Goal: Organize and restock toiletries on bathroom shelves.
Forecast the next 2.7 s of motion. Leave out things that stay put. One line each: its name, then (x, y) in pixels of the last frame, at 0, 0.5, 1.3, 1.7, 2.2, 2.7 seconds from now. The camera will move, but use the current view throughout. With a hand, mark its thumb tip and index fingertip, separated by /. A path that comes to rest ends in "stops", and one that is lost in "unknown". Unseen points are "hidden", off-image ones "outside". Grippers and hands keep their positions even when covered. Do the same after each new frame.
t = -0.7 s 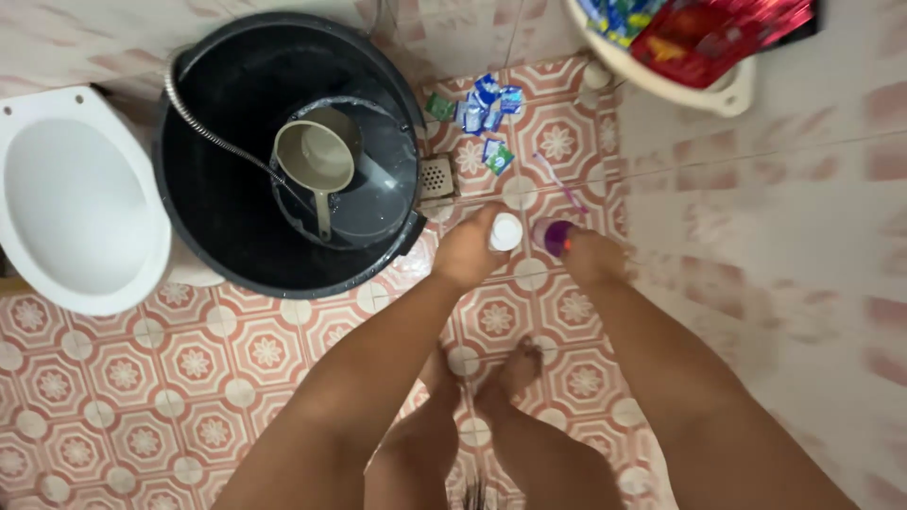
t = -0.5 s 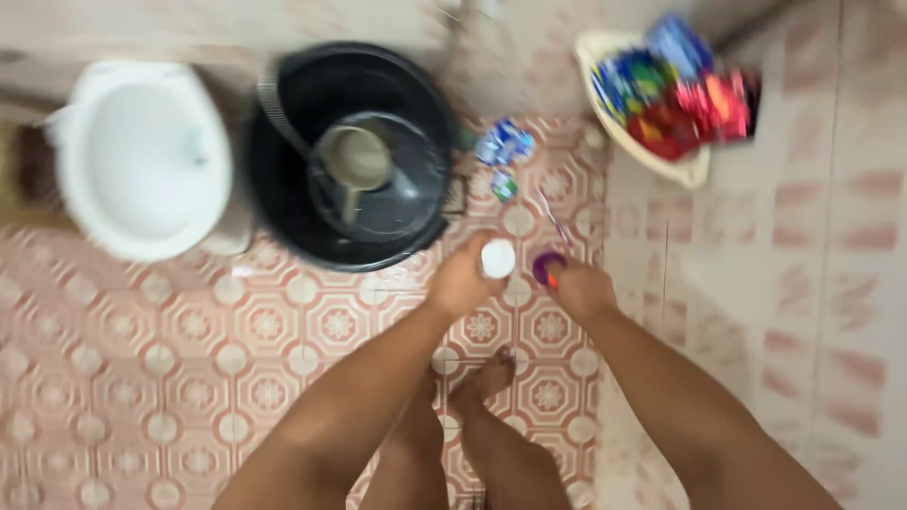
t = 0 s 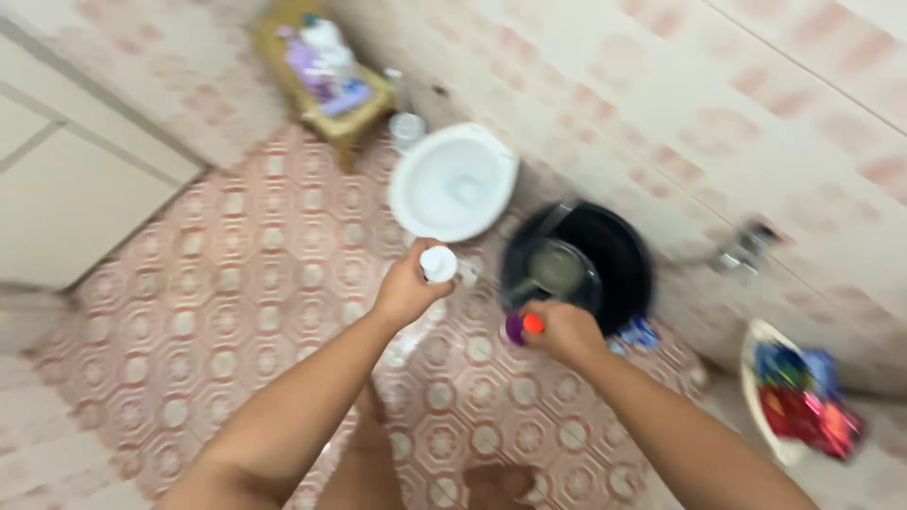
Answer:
small bottle with white cap: (438, 265) (197, 218) (266, 165) (301, 188) (314, 195) (315, 185)
purple bottle with red cap: (520, 327) (283, 216) (306, 173) (321, 195) (316, 192) (339, 192)
left hand: (457, 285)/(442, 250) (241, 235)/(221, 211) (282, 191)/(283, 169) (310, 209)/(313, 191) (319, 215)/(323, 196) (317, 100)/(308, 81)
right hand: (525, 342)/(523, 321) (311, 224)/(316, 208) (315, 191)/(323, 180) (329, 213)/(334, 201) (323, 206)/(326, 198) (347, 101)/(354, 99)

